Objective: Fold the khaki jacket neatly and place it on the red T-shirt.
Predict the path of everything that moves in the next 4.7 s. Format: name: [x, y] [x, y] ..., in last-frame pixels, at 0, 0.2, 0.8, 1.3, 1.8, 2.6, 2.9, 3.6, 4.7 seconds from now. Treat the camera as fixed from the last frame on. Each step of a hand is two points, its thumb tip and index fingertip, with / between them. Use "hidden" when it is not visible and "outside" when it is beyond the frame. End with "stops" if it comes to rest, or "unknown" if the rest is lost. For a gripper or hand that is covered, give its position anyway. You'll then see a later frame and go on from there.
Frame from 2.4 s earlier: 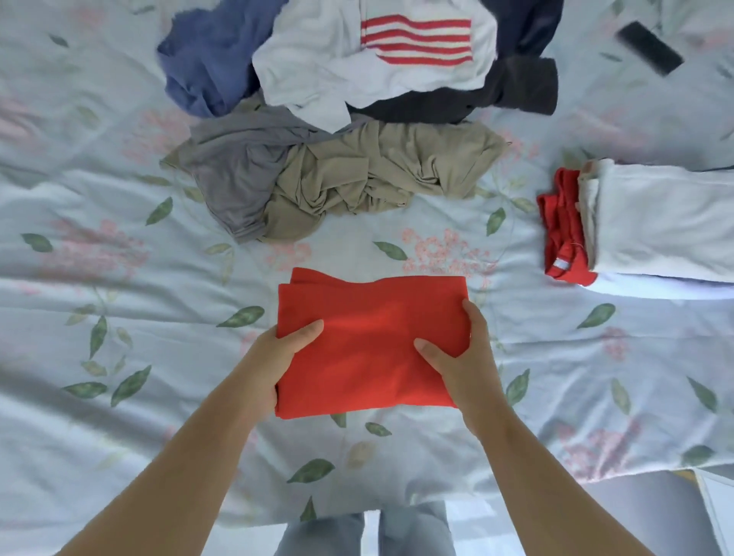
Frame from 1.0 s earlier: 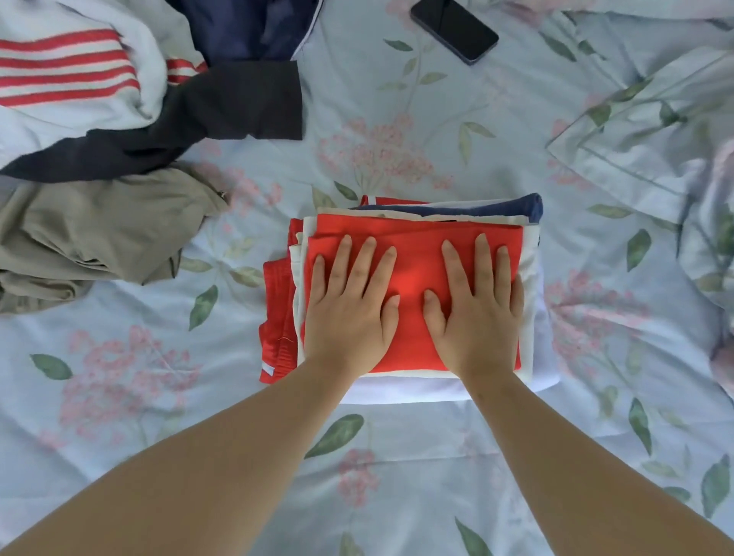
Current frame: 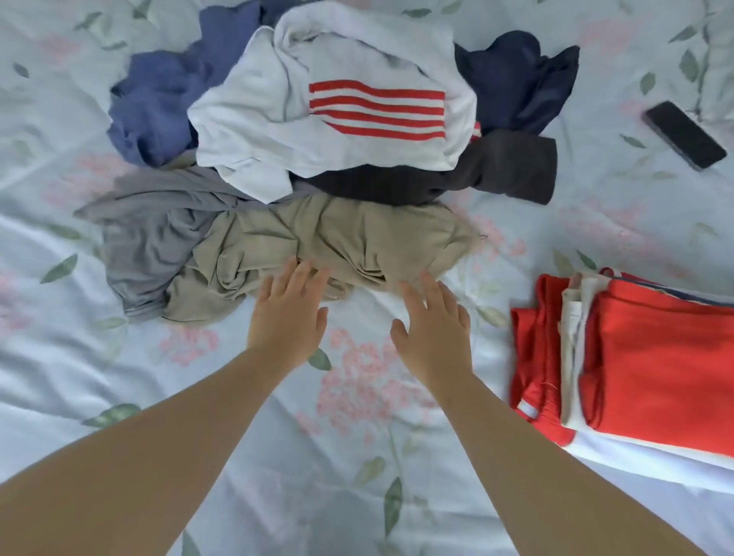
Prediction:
khaki hooded jacket: [321, 243] [321, 243] [295, 268] [270, 357] outside hidden outside outside hidden
left hand: [320, 302]/[322, 263] [264, 279]/[267, 247] [239, 306]/[232, 317] [80, 367]/[67, 426] unknown
right hand: [396, 315]/[399, 274] [350, 287]/[354, 243] [340, 297]/[350, 312] [385, 458]/[389, 453] unknown

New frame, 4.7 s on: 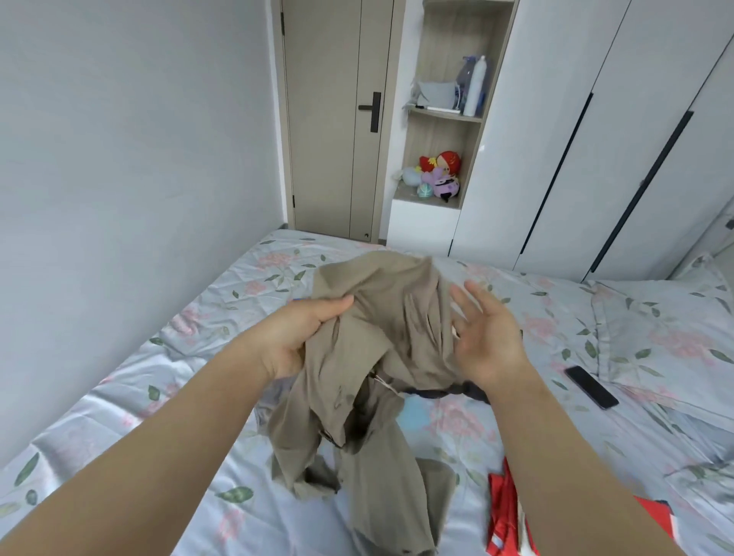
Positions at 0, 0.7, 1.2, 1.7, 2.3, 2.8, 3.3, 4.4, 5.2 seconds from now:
khaki hooded jacket: [361, 373] [355, 360] [370, 464] [361, 440] [346, 271] [368, 333] [368, 398] [350, 325] [337, 389]
left hand: [359, 303]/[371, 314] [323, 163]/[348, 188] [349, 374]/[356, 377] [350, 346]/[356, 353] [341, 81]/[358, 80] [333, 215]/[344, 202] [375, 312]/[366, 283] [272, 184]/[270, 156] [132, 155]/[165, 152]
right hand: [467, 289]/[452, 281] [414, 270]/[396, 263] [423, 393]/[411, 398] [432, 327]/[390, 344] [433, 177]/[420, 143] [451, 201]/[446, 185] [388, 283]/[388, 278] [456, 174]/[451, 176] [431, 224]/[444, 225]

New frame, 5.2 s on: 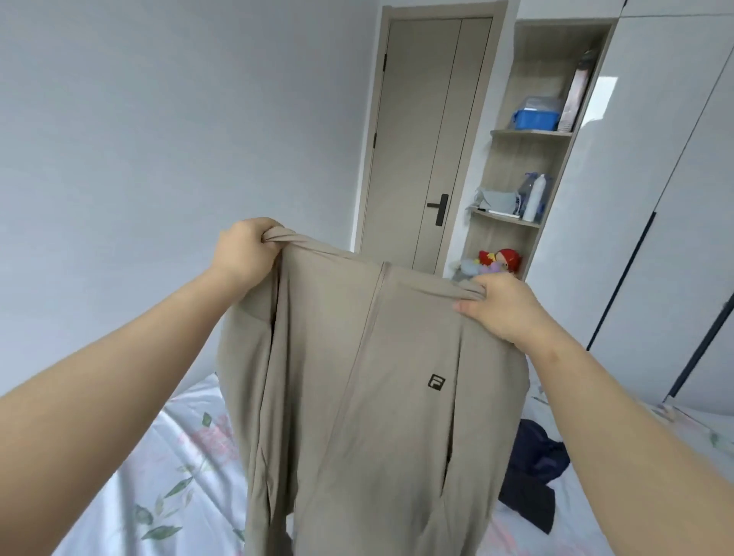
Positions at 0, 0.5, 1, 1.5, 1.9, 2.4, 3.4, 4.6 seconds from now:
khaki hooded jacket: [361, 407] [217, 435] [162, 526] [231, 415] [243, 467] [258, 455] [265, 436] [244, 455]
left hand: [269, 235]/[285, 234] [181, 293]/[192, 298] [141, 431]/[173, 402] [206, 363]/[214, 335] [221, 424]/[225, 412] [251, 383]/[247, 396] [261, 388]/[254, 371] [241, 401]/[242, 414]
right hand: [453, 303]/[463, 305] [361, 328]/[353, 303] [271, 465]/[267, 448] [298, 365]/[314, 344] [283, 446]/[295, 436] [312, 391]/[323, 389] [312, 386]/[319, 388] [251, 435]/[249, 437]

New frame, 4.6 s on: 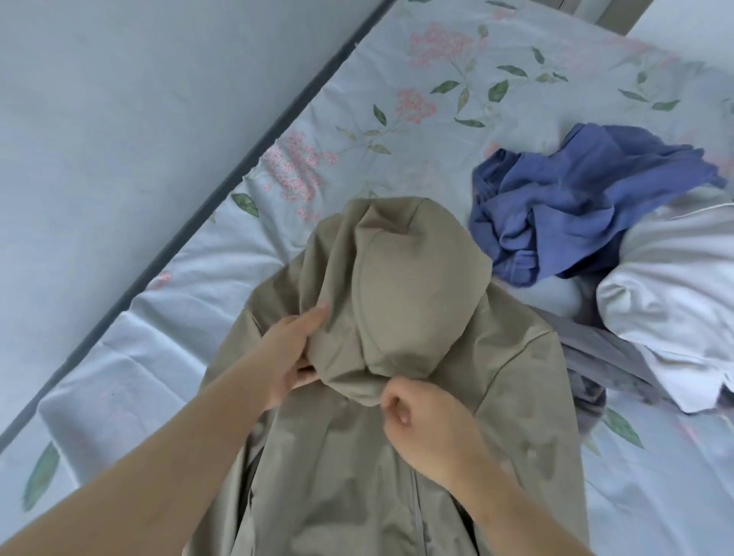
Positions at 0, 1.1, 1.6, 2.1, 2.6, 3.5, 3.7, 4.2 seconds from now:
khaki hooded jacket: [378, 430] [403, 463] [434, 499] [411, 475] [484, 459] [463, 453] [459, 431] [551, 469]
left hand: [330, 299]/[335, 319] [400, 374]/[378, 317] [463, 404]/[454, 349] [535, 451]/[516, 381] [561, 451]/[557, 375] [580, 411]/[550, 378] [676, 370]/[661, 343] [724, 369]/outside
right hand: [390, 400]/[385, 403] [535, 397]/[569, 388] outside [677, 513]/[683, 492] outside outside unknown

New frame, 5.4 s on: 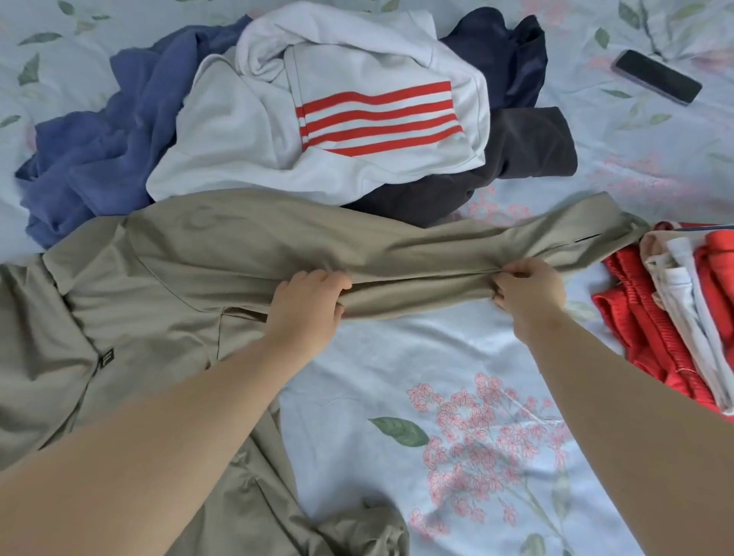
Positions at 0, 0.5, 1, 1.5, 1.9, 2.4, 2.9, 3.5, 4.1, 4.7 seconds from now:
khaki hooded jacket: [126, 390] [141, 361] [131, 354] [91, 535] [91, 535] [106, 540] [68, 555] outside hidden hidden
left hand: [337, 295]/[343, 277] [368, 264]/[366, 224] [390, 259]/[377, 199] [229, 390]/[246, 369] outside outside outside outside unknown
right hand: [500, 279]/[500, 273] [535, 273]/[576, 291] [598, 216]/[603, 197] [346, 322]/[361, 292] outside outside/[2, 513] outside outside unknown

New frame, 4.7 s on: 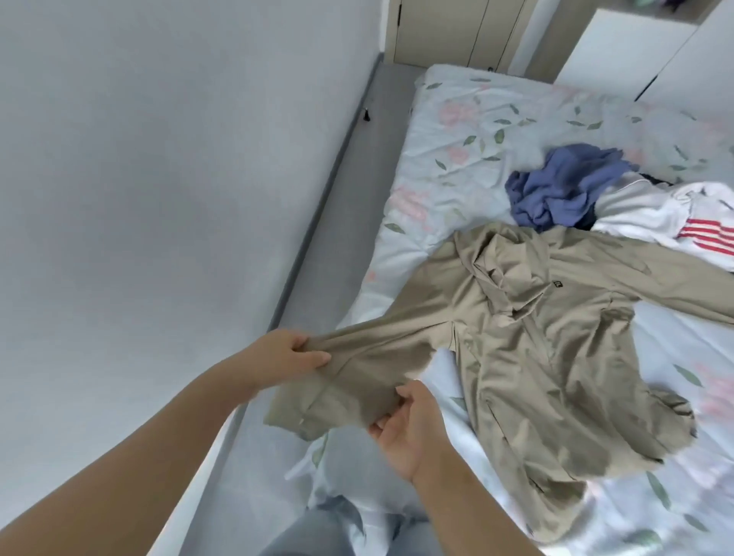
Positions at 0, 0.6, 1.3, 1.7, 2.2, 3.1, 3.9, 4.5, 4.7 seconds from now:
khaki hooded jacket: [539, 355] [528, 364] [524, 364] [525, 362] [523, 358] [538, 356] [544, 336] [523, 351] [525, 343]
left hand: [327, 357]/[311, 371] [321, 403]/[312, 391] [301, 387]/[294, 387] [319, 369]/[327, 378] [283, 374]/[278, 391] [340, 286]/[354, 282] [491, 280]/[499, 277] [457, 308]/[456, 306] [452, 282]/[453, 284]
right hand: [385, 389]/[371, 373] [339, 389]/[332, 386] [365, 357]/[353, 361] [351, 366]/[333, 361] [366, 350]/[356, 351] [387, 327]/[376, 319] [603, 299]/[590, 301] [575, 295]/[589, 274] [588, 275]/[591, 279]

